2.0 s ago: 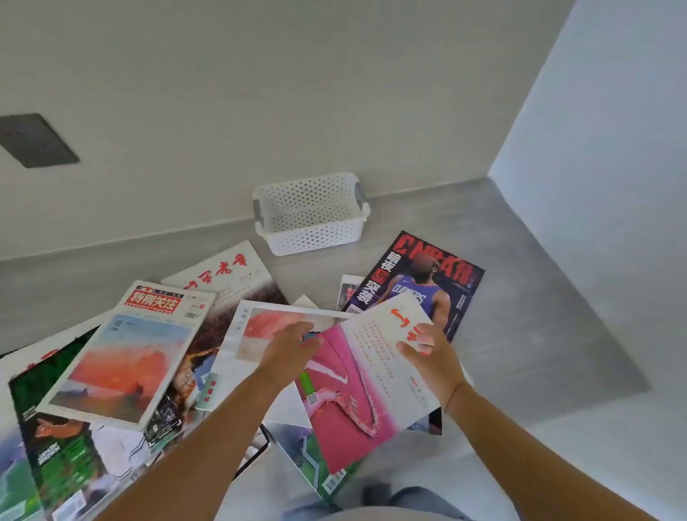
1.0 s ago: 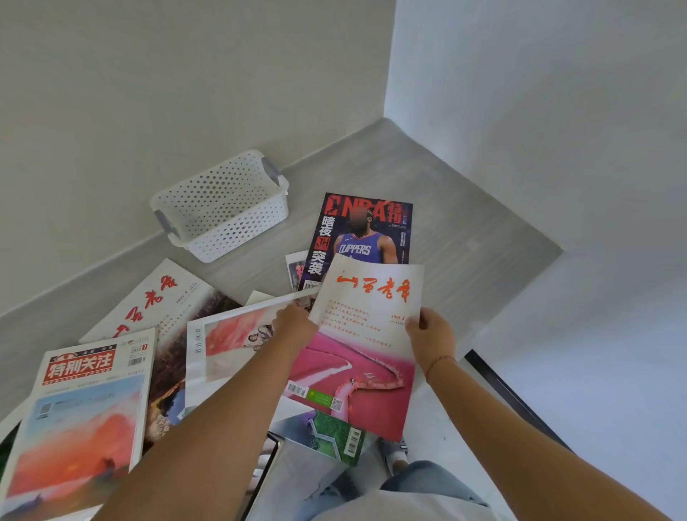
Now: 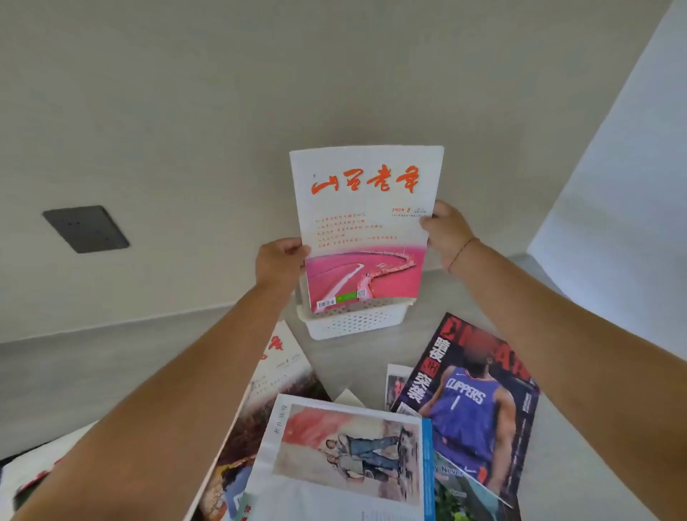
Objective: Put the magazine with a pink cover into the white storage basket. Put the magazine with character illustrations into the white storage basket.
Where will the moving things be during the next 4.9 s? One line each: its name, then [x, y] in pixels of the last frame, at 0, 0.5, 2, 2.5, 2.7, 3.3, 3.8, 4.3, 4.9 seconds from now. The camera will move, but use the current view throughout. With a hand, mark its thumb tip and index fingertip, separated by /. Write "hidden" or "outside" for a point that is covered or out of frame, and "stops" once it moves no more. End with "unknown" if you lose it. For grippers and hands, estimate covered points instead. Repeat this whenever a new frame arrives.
pink and white cover magazine: [365, 231] [352, 228] [347, 238] [347, 238] [347, 238] [347, 238] hidden hidden hidden
white magazine with red flag illustration: [341, 473] [341, 473] [341, 473] [339, 502] [335, 509] [342, 347] [352, 222] [350, 240] [347, 237]
left hand: [305, 249]/[310, 243] [302, 243]/[301, 236] [294, 317]/[284, 311] [270, 467]/[261, 445] [271, 473]/[261, 446] [298, 378]/[305, 374] [297, 251]/[305, 248] [301, 267]/[298, 260] [296, 256]/[304, 253]
right hand: [422, 222]/[410, 210] [394, 222]/[386, 218] [399, 296]/[398, 290] [357, 438]/[358, 399] [357, 420]/[357, 406] [400, 331]/[394, 319] [402, 231]/[399, 227] [395, 252]/[389, 251] [395, 243]/[393, 255]

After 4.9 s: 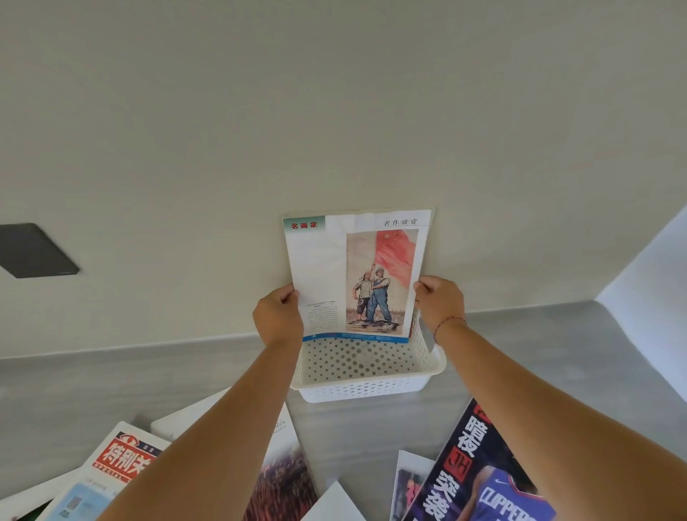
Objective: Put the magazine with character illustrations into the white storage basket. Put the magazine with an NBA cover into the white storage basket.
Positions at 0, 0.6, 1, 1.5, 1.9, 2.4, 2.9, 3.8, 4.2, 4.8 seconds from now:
NBA magazine with Clippers player: [483, 483] [483, 483] [483, 483] outside outside [538, 502] [476, 359] [347, 300] [348, 296] [351, 288]
left hand: [291, 294]/[302, 290] [292, 304]/[282, 291] [358, 414]/[359, 395] [438, 462]/[433, 454] [449, 456]/[443, 461] [439, 467]/[448, 459] [379, 365]/[394, 356] [286, 317]/[293, 308] [281, 314]/[292, 308] [288, 309]/[300, 305]
right hand: [421, 286]/[418, 302] [431, 295]/[429, 296] [497, 424]/[496, 405] outside outside outside/[598, 483] [553, 361]/[540, 330] [409, 303]/[405, 309] [415, 322]/[414, 304] [421, 299]/[412, 290]

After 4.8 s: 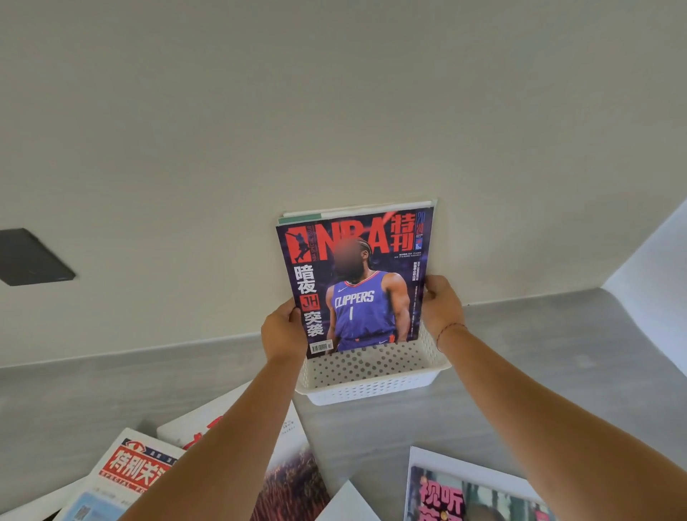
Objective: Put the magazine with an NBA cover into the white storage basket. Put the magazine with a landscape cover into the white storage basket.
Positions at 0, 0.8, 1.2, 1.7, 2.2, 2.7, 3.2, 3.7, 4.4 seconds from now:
NBA magazine with Clippers player: [357, 285] [358, 285] [342, 325] [342, 325] [342, 325] [342, 325] hidden hidden hidden
magazine with green landscape cover: [348, 505] [348, 505] [348, 505] outside outside [386, 382] [369, 266] [362, 288] [360, 223]
left hand: [292, 308]/[304, 303] [292, 301]/[299, 294] [268, 456]/[264, 433] outside outside [287, 455]/[299, 461] [297, 298]/[300, 285] [301, 298]/[296, 294] [334, 377]/[321, 360]
right hand: [428, 293]/[417, 284] [419, 290]/[426, 282] [411, 463]/[411, 456] outside outside [455, 442]/[440, 429] [432, 289]/[428, 275] [424, 291]/[418, 283] [473, 378]/[477, 346]

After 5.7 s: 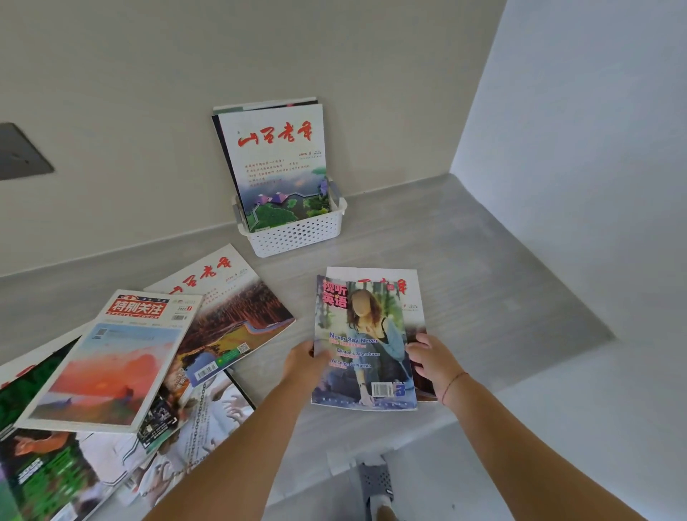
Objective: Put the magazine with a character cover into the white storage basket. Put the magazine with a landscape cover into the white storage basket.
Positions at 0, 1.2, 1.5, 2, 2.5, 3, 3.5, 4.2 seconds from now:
magazine with woman on cover: [363, 344] [279, 150] [276, 182] [278, 177] stops
magazine with autumn forest cover: [399, 301] [399, 301] [399, 301] [399, 301] [399, 301] [399, 301] [399, 301] [375, 336]
left hand: [330, 352]/[328, 351] [239, 182]/[244, 177] [240, 203]/[247, 204] [234, 194]/[244, 187] [251, 198]/[226, 174] [255, 197]/[226, 186] [307, 280]/[295, 281] [338, 326]/[332, 334]
right hand: [407, 352]/[408, 339] [320, 159]/[321, 168] [317, 184]/[313, 189] [320, 180]/[316, 181] [314, 185]/[324, 160] [312, 185]/[336, 160] [380, 280]/[391, 265] [408, 342]/[421, 323]

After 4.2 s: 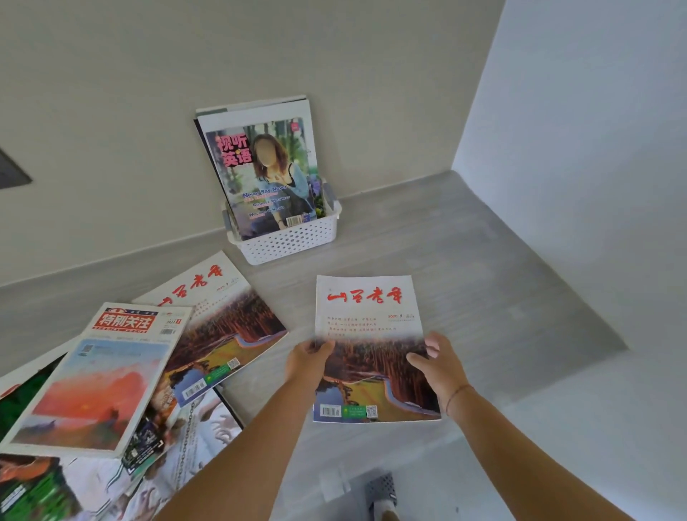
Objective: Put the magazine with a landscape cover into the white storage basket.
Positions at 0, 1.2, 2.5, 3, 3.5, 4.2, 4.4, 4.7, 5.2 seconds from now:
magazine with autumn forest cover: [372, 347] [272, 155] [261, 116] stops
small magazine with red sunset cover: [99, 378] [99, 378] [99, 378] [131, 380] [125, 371] [203, 204] [245, 160] [271, 163] [271, 186]
left hand: [333, 339]/[327, 346] [223, 176]/[223, 173] [188, 218]/[185, 218] [65, 368]/[53, 371] [45, 383]/[58, 372] [138, 230]/[138, 227] [196, 189]/[197, 186] [228, 185]/[231, 183] [231, 200]/[230, 198]
right hand: [406, 355]/[420, 334] [314, 163]/[320, 169] [295, 195]/[301, 188] [181, 350]/[180, 352] [153, 365]/[147, 356] [245, 226]/[240, 222] [287, 176]/[282, 172] [312, 176]/[304, 172] [309, 183]/[307, 190]

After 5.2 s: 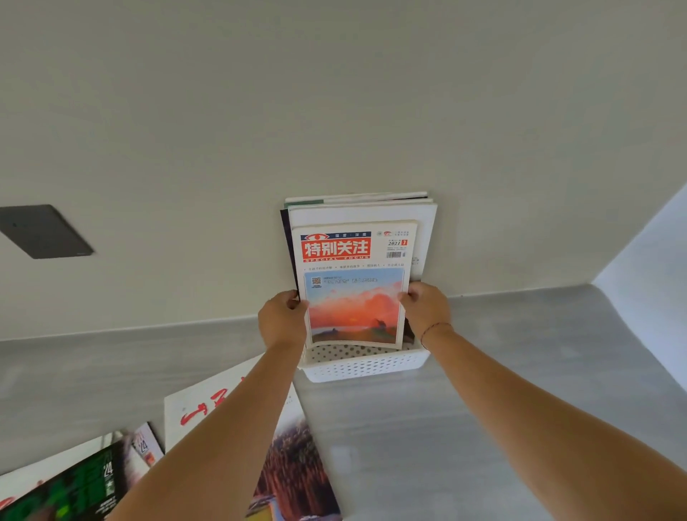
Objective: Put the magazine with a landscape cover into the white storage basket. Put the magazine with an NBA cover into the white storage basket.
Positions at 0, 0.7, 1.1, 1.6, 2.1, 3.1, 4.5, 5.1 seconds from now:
magazine with autumn forest cover: [279, 451] [279, 451] [251, 463] [237, 459] [221, 378] [362, 286] [373, 272] [373, 272]
NBA magazine with Celtics player: [75, 492] [75, 492] [75, 492] [75, 492] [75, 492] [75, 492] [75, 492] outside
left hand: [302, 299]/[302, 293] [235, 377]/[234, 373] [165, 497]/[167, 494] [157, 504]/[165, 485] [113, 448]/[126, 433] [301, 312]/[302, 303] outside/[46, 519] outside
right hand: [402, 291]/[398, 296] [364, 344]/[373, 340] [299, 458]/[307, 462] [291, 484]/[287, 476] [284, 420]/[275, 402] [415, 305]/[410, 302] [152, 499]/[166, 479] outside

